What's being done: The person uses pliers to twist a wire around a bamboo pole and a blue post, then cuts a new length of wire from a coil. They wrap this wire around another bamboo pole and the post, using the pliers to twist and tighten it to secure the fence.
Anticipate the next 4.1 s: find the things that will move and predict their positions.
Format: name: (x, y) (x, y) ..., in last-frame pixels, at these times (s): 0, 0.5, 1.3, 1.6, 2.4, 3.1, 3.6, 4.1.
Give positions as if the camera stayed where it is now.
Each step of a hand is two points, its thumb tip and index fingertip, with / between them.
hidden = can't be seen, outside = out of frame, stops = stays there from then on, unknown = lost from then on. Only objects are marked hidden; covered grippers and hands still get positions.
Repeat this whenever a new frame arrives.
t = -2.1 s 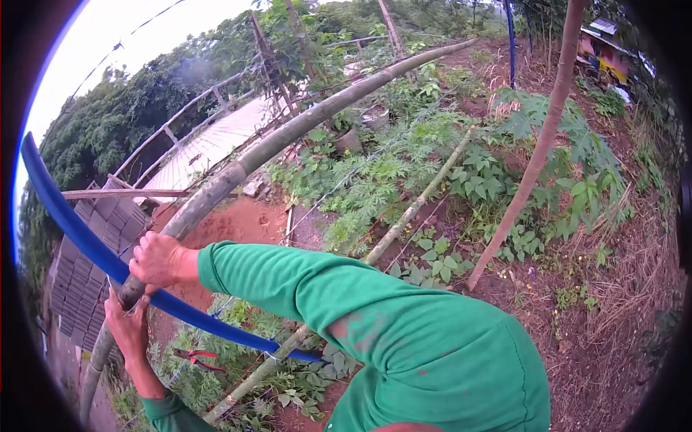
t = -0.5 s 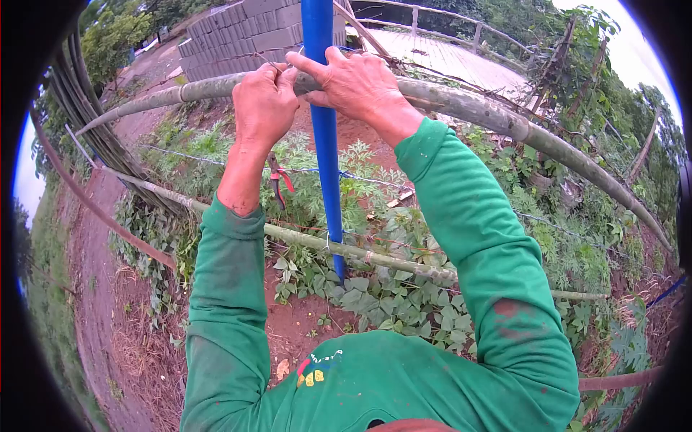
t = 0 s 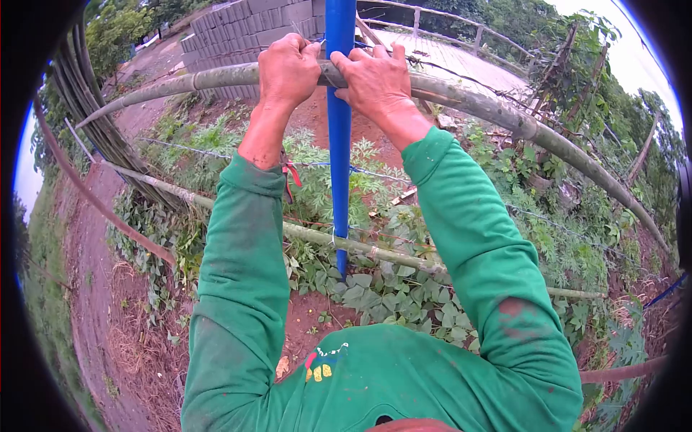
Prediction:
red and black pliers: (290, 173) (290, 173) (290, 173) (290, 173) (290, 173) (287, 174) (284, 175) (229, 140)
thick gray-green bamboo pole: (384, 82) (386, 69) (384, 69) (382, 68) (378, 71) (383, 72) (377, 75) (377, 75)
short silver tie wire: (322, 45) (316, 45) (313, 49) (295, 14) (320, 66) (314, 63) (319, 74) (319, 74)
left hand: (316, 44)/(308, 51) (309, 22)/(304, 34) (306, 67)/(325, 45) (310, 67)/(321, 49) (325, 48)/(304, 65) (317, 86)/(298, 92) (297, 389)/(292, 387) (251, 353)/(244, 349)
right hand: (343, 89)/(339, 58) (329, 77)/(328, 52) (331, 72)/(326, 46) (332, 73)/(336, 53) (332, 83)/(345, 48) (329, 82)/(339, 56) (281, 194)/(289, 190) (224, 162)/(233, 160)

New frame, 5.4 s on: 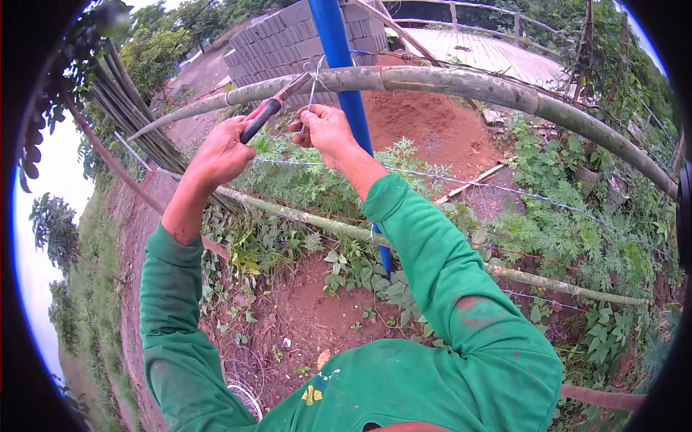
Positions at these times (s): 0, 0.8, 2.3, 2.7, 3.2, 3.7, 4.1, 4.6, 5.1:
red and black pliers: (270, 106) (274, 103) (266, 101) (277, 115) (261, 95) (262, 101) (257, 89) (267, 100) (265, 81)
left hand: (249, 152)/(253, 132) (242, 135)/(262, 109) (243, 129)/(234, 116) (267, 156)/(258, 156) (240, 116)/(229, 110) (260, 131)/(242, 114) (234, 108)/(229, 101) (254, 123)/(247, 131) (228, 93)/(249, 66)
right hand: (303, 112)/(296, 116) (311, 108)/(305, 116) (273, 78)/(274, 84) (311, 72)/(289, 82) (301, 60)/(282, 70) (302, 61)/(294, 81) (297, 61)/(286, 69) (304, 67)/(286, 80) (297, 53)/(285, 59)

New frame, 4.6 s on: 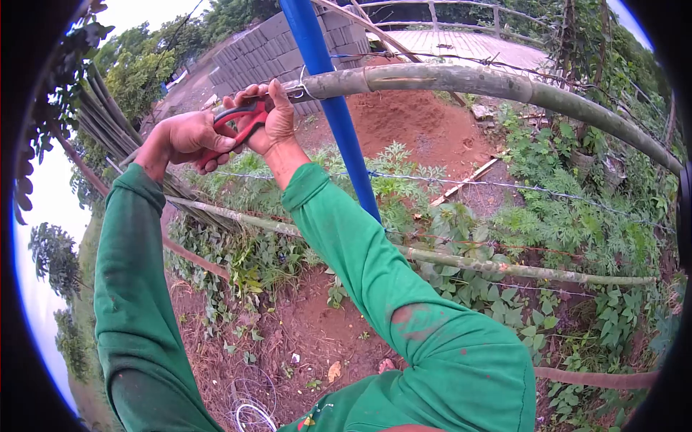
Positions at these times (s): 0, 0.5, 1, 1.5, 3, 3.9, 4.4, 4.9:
red and black pliers: (248, 116) (245, 96) (238, 105) (247, 95) (289, 124) (293, 140) (274, 314) (306, 323)
thick gray-green bamboo pole: (365, 80) (365, 80) (365, 80) (365, 80) (365, 80) (365, 80) (365, 80) (363, 275)
short silver tie wire: (302, 86) (303, 85) (305, 84) (303, 81) (314, 90) (322, 102) hidden hidden
left hand: (235, 141)/(230, 150) (206, 112)/(226, 82) (218, 131)/(220, 104) (222, 125)/(219, 127) (262, 165)/(257, 146) (277, 183)/(274, 159) (286, 311)/(287, 310) (311, 319)/(314, 322)
right hand: (282, 78)/(264, 94) (274, 63)/(262, 72) (267, 64)/(264, 74) (280, 63)/(262, 69) (334, 169)/(337, 165) (316, 133)/(325, 146) (421, 311)/(421, 324) (434, 317)/(431, 318)

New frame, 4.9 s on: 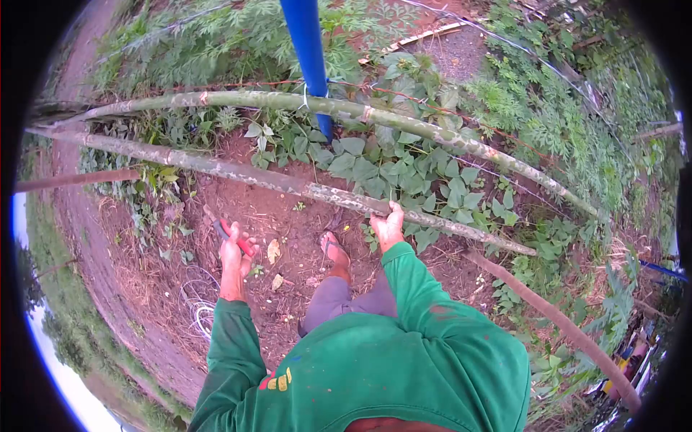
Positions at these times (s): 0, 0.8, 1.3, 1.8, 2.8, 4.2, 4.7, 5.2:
red and black pliers: (228, 232) (177, 166) hidden hidden hidden hidden hidden hidden
thick gray-green bamboo pole: (308, 189) (482, 188) hidden hidden hidden hidden hidden hidden
left hand: (233, 226)/(238, 225) (125, 140)/(135, 115) unknown
right hand: (392, 200)/(387, 199) (551, 241)/(550, 214) unknown

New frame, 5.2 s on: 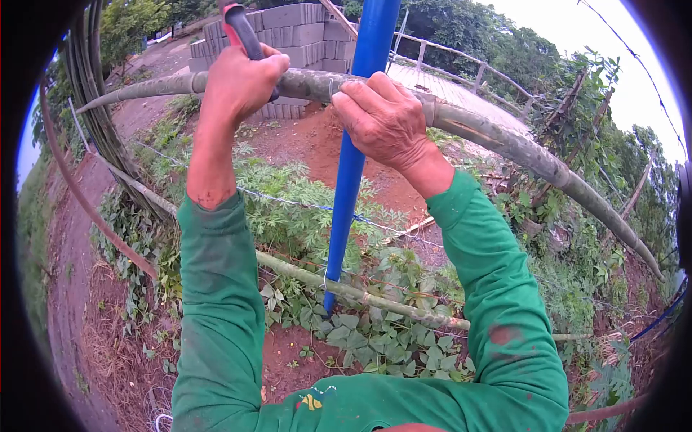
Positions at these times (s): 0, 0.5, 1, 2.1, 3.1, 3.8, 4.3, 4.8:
red and black pliers: (240, 29) (337, 35) (288, 17) (252, 73) (289, 149) (218, 81) (267, 42) (299, 44)
short silver tie wire: (350, 78) (325, 89) (341, 56) (332, 74) (330, 74) (330, 73) (326, 79) (329, 84)
left hand: (284, 57)/(276, 65) (353, 14)/(353, 23) (321, 21)/(314, 28) (220, 105)/(220, 91) (253, 166)/(251, 163) (183, 90)/(208, 63) (236, 34)/outside (280, 26)/outside
right hand: (347, 109)/(347, 105) (352, 107)/(347, 101) (347, 100)/(354, 97) (334, 91)/(341, 85) (337, 91)/(339, 75) (338, 92)/(340, 76) (337, 92)/(347, 64) (336, 97)/(341, 58)

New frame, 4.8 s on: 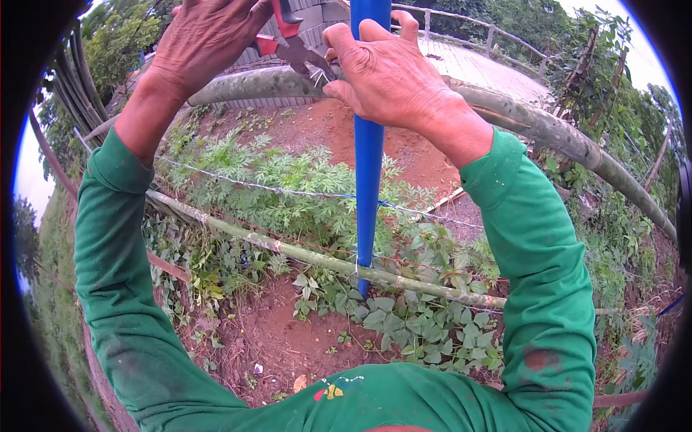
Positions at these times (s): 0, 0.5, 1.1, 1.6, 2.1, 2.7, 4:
red and black pliers: (281, 37) (273, 39) (257, 94) (255, 78) (293, 149) (289, 201) (250, 69)
thick gray-green bamboo pole: (454, 95) (460, 97) (476, 104) (472, 102) (478, 107) (458, 107) (503, 81)
short silver tie wire: (322, 76) (326, 77) (335, 79) (330, 78) (341, 84) (343, 64) (348, 50)
left hand: (256, 22)/outside (250, 25)/(241, 16) (212, 142)/(228, 129) (209, 99)/(210, 87) (292, 192)/(279, 195) (313, 172)/(288, 190) (172, 141)/(214, 72)
right hand: (337, 86)/(333, 43) (342, 84)/(345, 47) (360, 104)/(366, 80) (352, 109)/(365, 79) (354, 112)/(357, 81) (290, 147)/(269, 126) (443, 53)/(442, 47)

